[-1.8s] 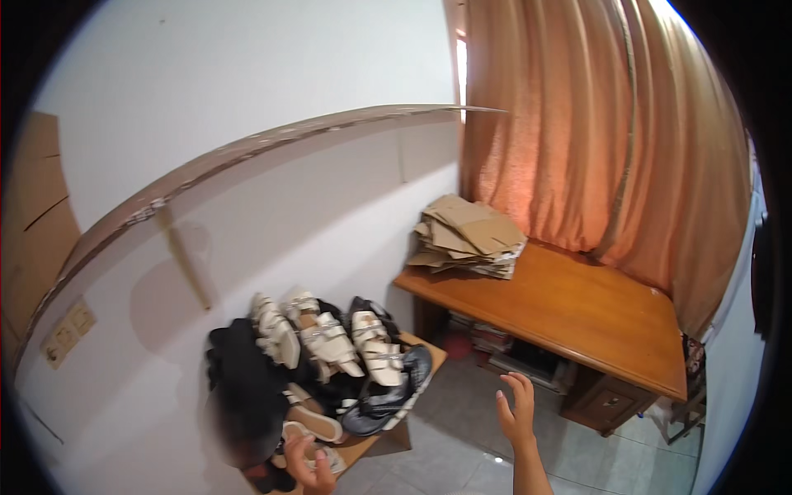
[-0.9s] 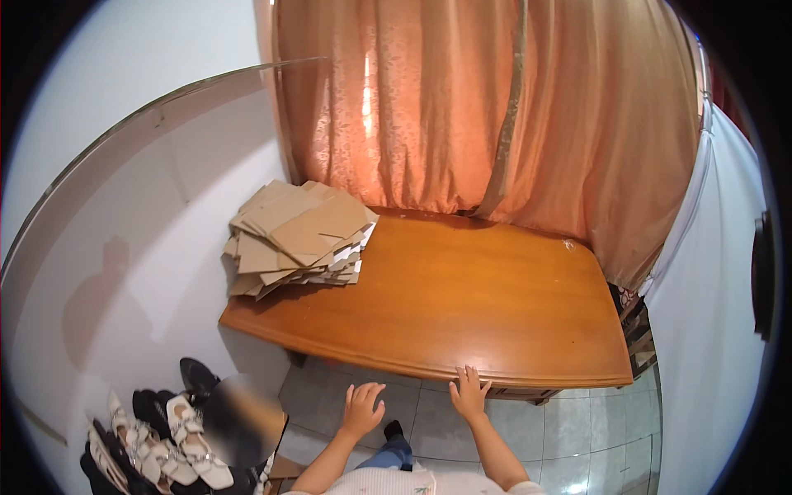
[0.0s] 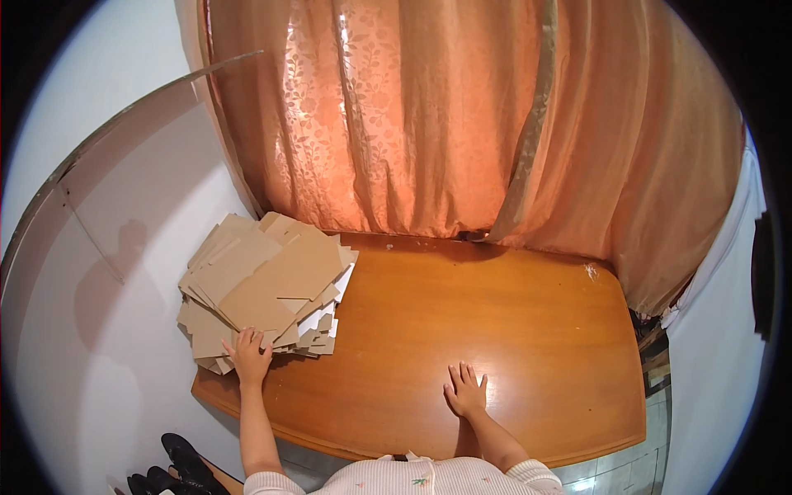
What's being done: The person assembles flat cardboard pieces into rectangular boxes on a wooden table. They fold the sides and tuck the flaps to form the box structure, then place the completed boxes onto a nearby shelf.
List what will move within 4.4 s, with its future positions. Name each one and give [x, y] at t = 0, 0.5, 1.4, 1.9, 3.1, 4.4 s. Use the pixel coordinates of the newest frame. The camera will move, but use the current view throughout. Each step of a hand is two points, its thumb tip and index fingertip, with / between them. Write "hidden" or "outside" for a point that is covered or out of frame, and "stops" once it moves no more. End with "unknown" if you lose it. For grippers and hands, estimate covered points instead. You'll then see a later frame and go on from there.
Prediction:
brown cardboard shoe box: [281, 283] [282, 285] [446, 363] [477, 396] [507, 322] [486, 376]
left hand: [269, 347]/[261, 336] [261, 347]/[259, 342] [339, 355]/[343, 356] [384, 361]/[390, 363] [428, 339]/[436, 342] [432, 394]/[436, 369]
right hand: [447, 386]/[453, 366] [449, 383]/[455, 364] [547, 368]/[560, 356] [576, 393]/[573, 376] [544, 366]/[545, 357] [520, 419]/[513, 406]

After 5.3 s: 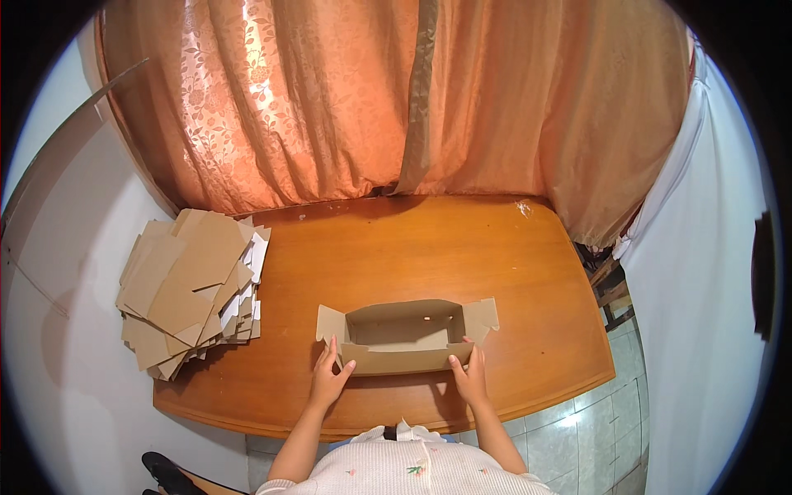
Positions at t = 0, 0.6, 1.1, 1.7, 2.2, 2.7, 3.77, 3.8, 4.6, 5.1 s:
brown cardboard shoe box: [403, 338] [404, 339] [404, 348] [399, 351] [407, 366] [401, 366] stops
left hand: [353, 363]/[333, 336] [354, 364]/[339, 338] [355, 377]/[344, 352] [352, 380]/[340, 353] [357, 392]/[354, 378] [357, 378]/[346, 357] [362, 363]/[332, 329] [363, 361]/[330, 325] [358, 346]/[338, 318] [364, 357]/[355, 328]
right hand: [452, 357]/[465, 339] [445, 365]/[452, 343] [444, 378]/[457, 352] [460, 344]/[463, 331] [466, 356]/[490, 329] [447, 343]/[433, 332] [445, 360]/[447, 330] [449, 361]/[449, 331] [454, 362]/[447, 332] [440, 367]/[438, 345]

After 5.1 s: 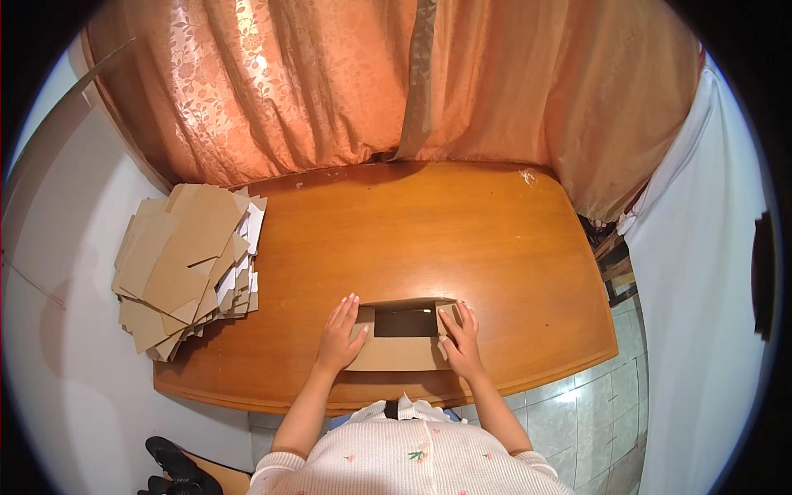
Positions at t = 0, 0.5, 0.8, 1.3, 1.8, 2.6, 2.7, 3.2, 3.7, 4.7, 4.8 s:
brown cardboard shoe box: [400, 335] [400, 336] [400, 335] [401, 335] [402, 335] [400, 335] [402, 335] [410, 283] [402, 318] stops
left hand: [364, 328]/[355, 298] [365, 327]/[355, 297] [365, 327]/[356, 298] [367, 331]/[366, 312] [374, 333]/[360, 297] [347, 314]/[335, 305] [349, 310]/[343, 307] [332, 293]/[342, 284] [328, 357]/[332, 351] [354, 352]/[346, 324] [353, 352]/[346, 325]
right hand: [443, 337]/[441, 314] [438, 332]/[457, 305] [439, 330]/[459, 301] [439, 330]/[449, 313] [435, 332]/[456, 299] [461, 308]/[458, 308] [464, 308]/[457, 314] [483, 289]/[477, 289] [457, 354]/[467, 335] [370, 376]/[356, 360] [371, 375]/[355, 361]

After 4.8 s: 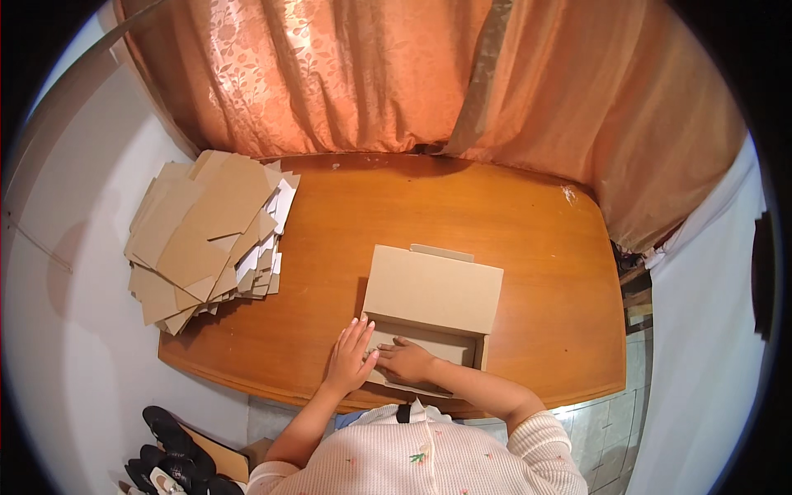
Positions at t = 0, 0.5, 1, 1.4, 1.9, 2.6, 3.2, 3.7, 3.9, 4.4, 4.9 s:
brown cardboard shoe box: [428, 328] [429, 331] [430, 333] [429, 334] [432, 336] [428, 323] [412, 329] [406, 327] stops
left hand: [375, 352]/[371, 324] [377, 357]/[378, 330] [378, 358]/[385, 334] [380, 360]/[385, 333] [377, 356]/[382, 328] [378, 351]/[375, 318] [414, 374]/[434, 356] [430, 384]/[445, 368] [430, 384]/[447, 368] [439, 383]/[451, 368] [434, 387]/[452, 361]
right hand: [387, 375]/[373, 357] [382, 375]/[372, 352] [377, 377]/[371, 357] [381, 376]/[367, 350] [381, 380]/[374, 357] [425, 371]/[416, 348] [472, 367]/[481, 344] stops

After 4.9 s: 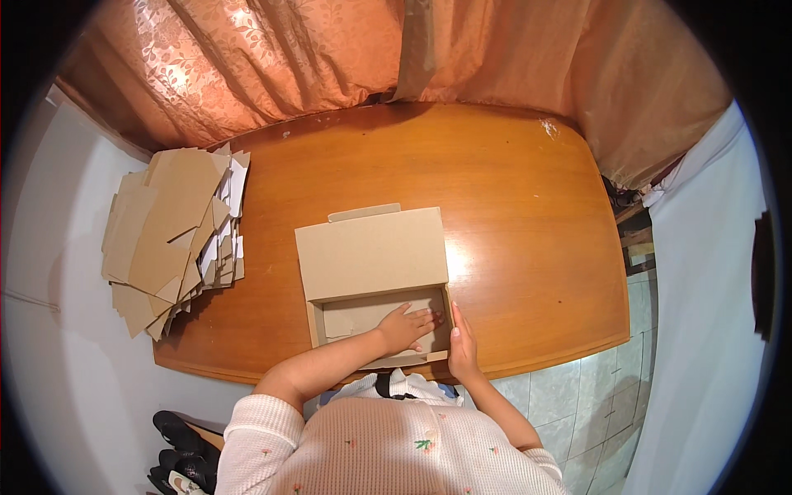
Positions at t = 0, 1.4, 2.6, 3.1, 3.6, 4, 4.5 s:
brown cardboard shoe box: [376, 293] [371, 286] [382, 288] [386, 293] [389, 291] stops
left hand: [418, 352]/[435, 322] [336, 334]/[307, 297] [303, 254]/[301, 242] [323, 322]/[316, 298] [333, 325]/[322, 304] [333, 325]/[323, 304] [338, 320]/[327, 301]
right hand: [456, 328]/[454, 305] [445, 315]/[446, 286] [450, 300]/[477, 275] [427, 322]/[469, 288] [425, 322]/[459, 299] stops

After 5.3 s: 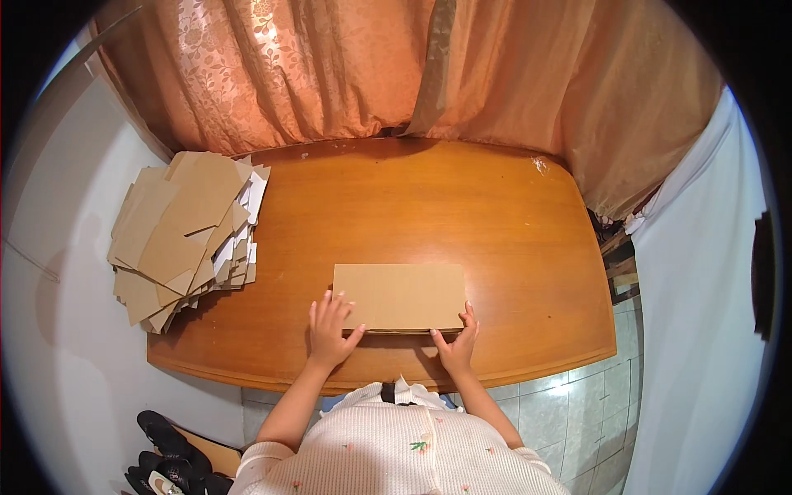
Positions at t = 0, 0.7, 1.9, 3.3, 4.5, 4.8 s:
brown cardboard shoe box: [400, 298] [397, 298] [371, 313] hidden hidden hidden
left hand: [360, 324]/[351, 305] [387, 332]/[390, 322] [353, 343]/[333, 322] unknown
right hand: [433, 331]/[462, 311] [445, 329]/[453, 316] [406, 361]/[412, 331] unknown

